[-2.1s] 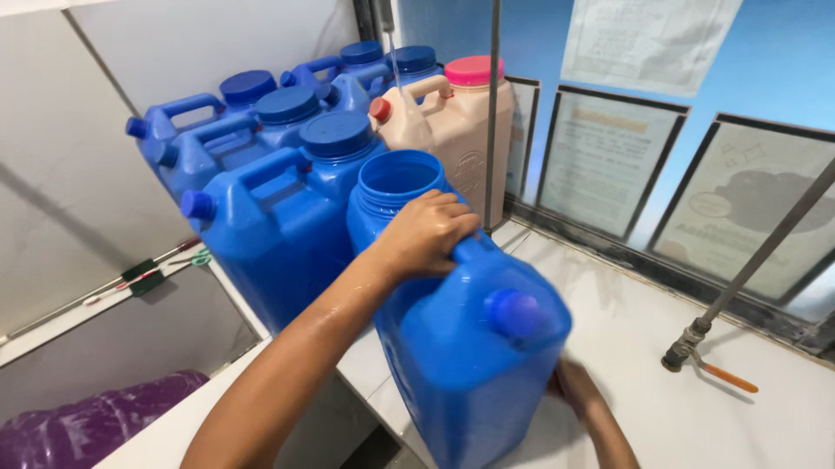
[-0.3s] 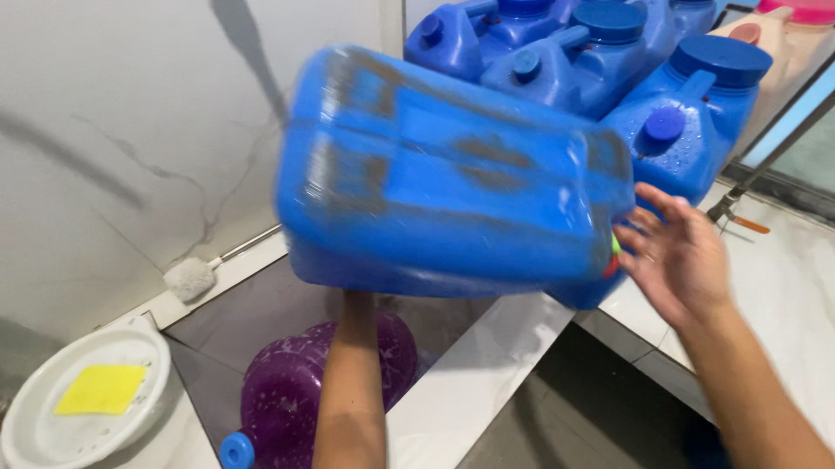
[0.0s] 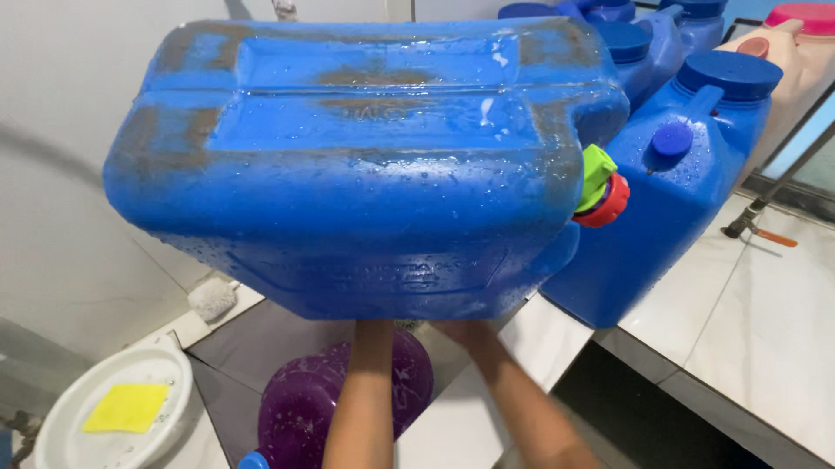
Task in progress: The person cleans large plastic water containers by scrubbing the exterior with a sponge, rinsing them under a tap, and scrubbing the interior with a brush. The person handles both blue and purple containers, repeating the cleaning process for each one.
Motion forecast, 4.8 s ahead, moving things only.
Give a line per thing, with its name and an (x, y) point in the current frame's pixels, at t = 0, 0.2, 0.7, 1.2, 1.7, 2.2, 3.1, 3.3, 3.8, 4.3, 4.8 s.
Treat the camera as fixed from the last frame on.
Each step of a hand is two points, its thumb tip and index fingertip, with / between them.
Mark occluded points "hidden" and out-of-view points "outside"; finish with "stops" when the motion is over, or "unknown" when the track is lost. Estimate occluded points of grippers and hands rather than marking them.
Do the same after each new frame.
blue plastic jerrycan: (365, 176) (371, 176) (594, 207) outside (748, 242) (672, 276) hidden hidden hidden hidden hidden
purple water jug: (337, 397) (337, 397) (337, 397) (337, 397) (337, 397) (337, 397) (342, 367) (349, 351) (348, 337) (347, 342) (354, 339)
small blue jug cap: (253, 462) (253, 462) (253, 462) (253, 462) (253, 462) (253, 462) (256, 369) (278, 302) (285, 293) (268, 339) (283, 328)
yellow sponge: (127, 408) (127, 408) (127, 408) (127, 408) (127, 408) (127, 408) (163, 301) (296, 303) (331, 272) (334, 269) (338, 273)
left hand: (385, 249)/(386, 238) (378, 257)/(380, 248) (451, 111)/(453, 103) outside (818, 126)/outside (351, 269)/(352, 254) (301, 372)/(277, 352) (315, 303)/(299, 301) (299, 302)/(280, 298) (278, 337)/(256, 337) (289, 327)/(266, 331)
right hand: (426, 294)/(425, 281) (424, 275)/(422, 267) (684, 309)/(667, 288) outside/(834, 449) (702, 361)/(745, 347) (537, 316)/(523, 310) (249, 316)/(222, 300) (351, 337)/(330, 321) (348, 308)/(343, 310) (359, 307)/(349, 302) (362, 305)/(360, 311)

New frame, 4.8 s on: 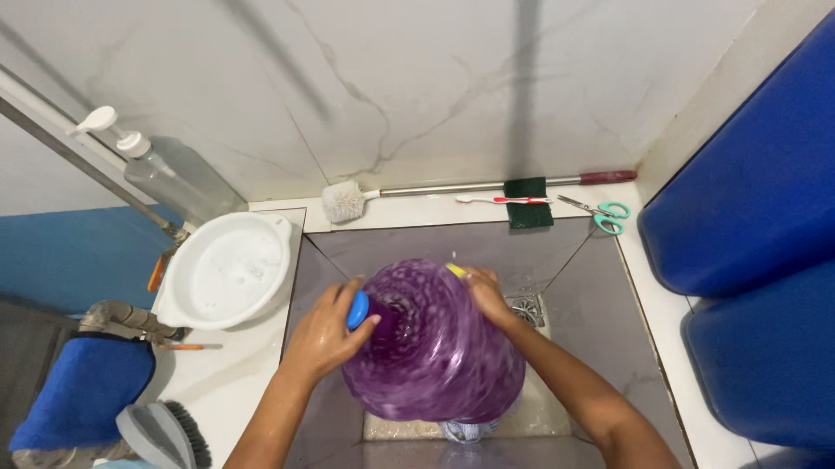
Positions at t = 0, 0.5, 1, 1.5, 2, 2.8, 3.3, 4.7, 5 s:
purple water jug: (433, 345) (437, 347) (458, 356) (465, 352) (461, 343) (435, 349) (407, 361) (458, 333) (490, 335)
small blue jug cap: (357, 310) (375, 309) (425, 294) (459, 296) (424, 304) (373, 341) hidden (412, 279) (482, 277)
yellow sponge: (457, 271) (478, 282) (453, 268) hidden hidden (378, 337) (273, 232) (240, 272) (240, 272)
orange tap lever: (157, 274) (157, 274) (157, 274) (157, 274) (157, 274) (134, 256) (126, 261) stops
left hand: (368, 307)/(349, 290) (384, 303)/(364, 284) (435, 291)/(425, 268) (464, 298)/(442, 268) (269, 228)/(246, 222) (192, 225)/(188, 240) (336, 323)/(331, 320) (419, 266)/(424, 268) (490, 262)/(493, 262)
right hand: (475, 289)/(470, 290) (485, 283)/(481, 284) (471, 268)/(463, 252) (471, 286)/(466, 269) (411, 325)/(440, 288) (375, 355)/(401, 317) (296, 264)/(299, 234) (406, 221)/(417, 233) (492, 236)/(509, 258)

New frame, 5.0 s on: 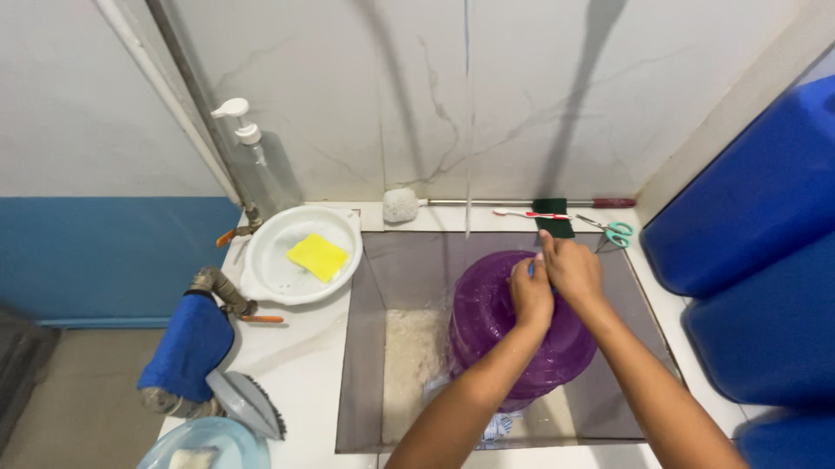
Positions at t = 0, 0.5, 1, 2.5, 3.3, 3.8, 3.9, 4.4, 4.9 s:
purple water jug: (518, 332) (527, 324) (491, 332) (492, 329) (488, 321) (483, 318) (477, 307) (444, 242) (434, 243)
small blue jug cap: (534, 268) (556, 261) (380, 289) (295, 346) stops
left hand: (539, 257)/(537, 260) (563, 246)/(563, 250) (472, 300)/(471, 277) (469, 261)/(478, 252) (447, 232)/(453, 230) (402, 264)/(406, 256) (380, 285)/(385, 283) (373, 327)/(418, 324) (363, 332)/(407, 333)
right hand: (543, 235)/(551, 257) (569, 224)/(574, 247) (379, 283)/(392, 273) (456, 204)/(449, 210) (460, 196)/(453, 203) (453, 229)/(479, 193) (452, 178)/(488, 135) (447, 43)/outside (440, 36)/outside

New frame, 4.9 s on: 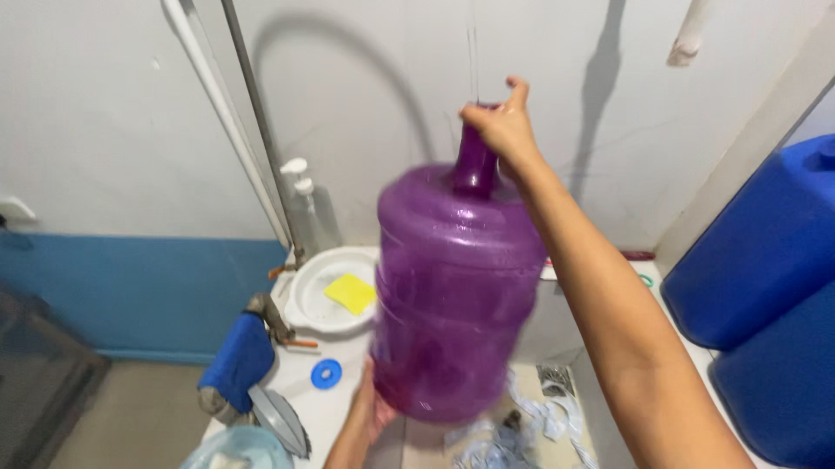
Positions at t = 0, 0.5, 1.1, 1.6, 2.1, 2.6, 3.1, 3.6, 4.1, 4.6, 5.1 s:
purple water jug: (454, 287) (508, 314) (546, 375) (534, 344) (518, 312) (454, 392) (461, 398) (480, 399) (552, 402) (529, 401) (533, 392)
orange valve lever: (303, 344) (303, 344) (303, 344) (303, 344) (303, 344) (303, 344) (303, 344) (303, 344) (303, 344) (284, 346) (287, 333)
left hand: (387, 370)/(428, 376) (377, 359)/(397, 365) (430, 310)/(424, 298) (425, 309)/(416, 292) (413, 267)/(398, 251) (380, 377)/(380, 380) (413, 380)/(391, 385) (457, 387)/(425, 387) (381, 340)/(371, 343) (270, 334)/(277, 336) (510, 351)/(480, 328)
right hand: (460, 124)/(503, 88) (589, 151)/(609, 133) (724, 336)/(716, 339) (691, 358)/(661, 363) (613, 331)/(593, 340) (515, 364)/(500, 379) (514, 392)/(496, 409) (536, 395)/(526, 416) (589, 365)/(602, 343) (557, 361)/(569, 334) (556, 312)/(563, 310)

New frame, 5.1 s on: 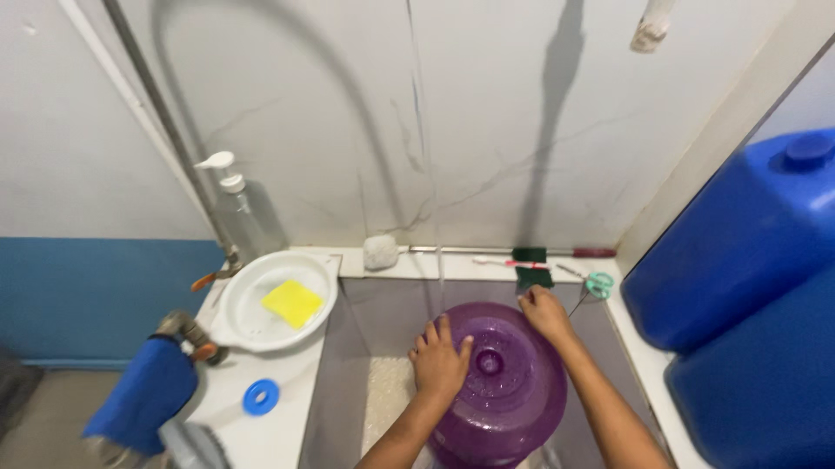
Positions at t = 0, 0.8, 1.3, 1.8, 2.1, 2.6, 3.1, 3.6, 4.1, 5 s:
purple water jug: (493, 387) (478, 363) (504, 378) (514, 379) (513, 378) (494, 398) (475, 378) (471, 371) (463, 372) (496, 391)
dark green scouring pad: (531, 266) (510, 246) (506, 302) (545, 348) (501, 405) (525, 275) (510, 264) stops
left hand: (470, 345)/(438, 319) (459, 340)/(431, 308) (480, 322)/(456, 307) (487, 329)/(462, 309) (489, 321)/(469, 300) (452, 368)/(430, 342) (419, 361)/(393, 349) (423, 317)/(405, 302) (472, 321)/(463, 293) (487, 347)/(459, 320)
right hand: (519, 297)/(526, 295) (487, 266)/(501, 243) (499, 296)/(509, 283) (525, 333)/(537, 307) (511, 392)/(520, 358) (520, 275)/(525, 263) (427, 278)/(422, 287) (434, 274)/(426, 282) (430, 273)/(425, 281) (456, 300)/(461, 308)

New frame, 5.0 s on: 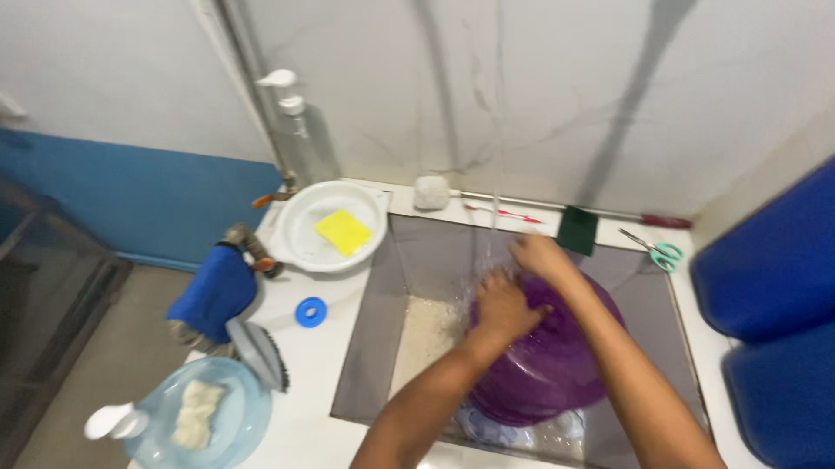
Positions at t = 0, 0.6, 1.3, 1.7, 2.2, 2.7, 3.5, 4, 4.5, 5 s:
purple water jug: (541, 352) (546, 359) (530, 342) (558, 367) (563, 342) stops
small blue jug cap: (311, 311) (311, 311) (311, 311) (311, 311) (308, 314) (473, 210) (498, 222) (554, 264) (690, 336) (630, 328)
orange tap lever: (264, 199) (252, 216) (241, 216) (241, 216) (272, 209) (276, 207) (283, 198) (263, 217) stops
orange valve lever: (264, 264) (260, 268) (256, 272) (249, 256) (261, 265) (261, 265) (261, 265) (259, 271) (286, 279) (286, 279)
left hand: (538, 308)/(513, 277) (300, 212)/(278, 211) (287, 265)/(282, 267) (282, 237)/(275, 243) (281, 219)/(281, 216) (286, 216)/(288, 208) (285, 206)/(286, 204) (278, 268)/(274, 264) (383, 291)/(374, 296) (495, 279)/(498, 279)
right hand: (512, 257)/(516, 266) (573, 334)/(602, 316) (543, 321)/(572, 302) (556, 321)/(590, 305) (302, 339)/(297, 323) (469, 205)/(470, 198) (486, 217)/(487, 204) (554, 260)/(554, 256) (700, 328)/(693, 331) (648, 325)/(640, 320)

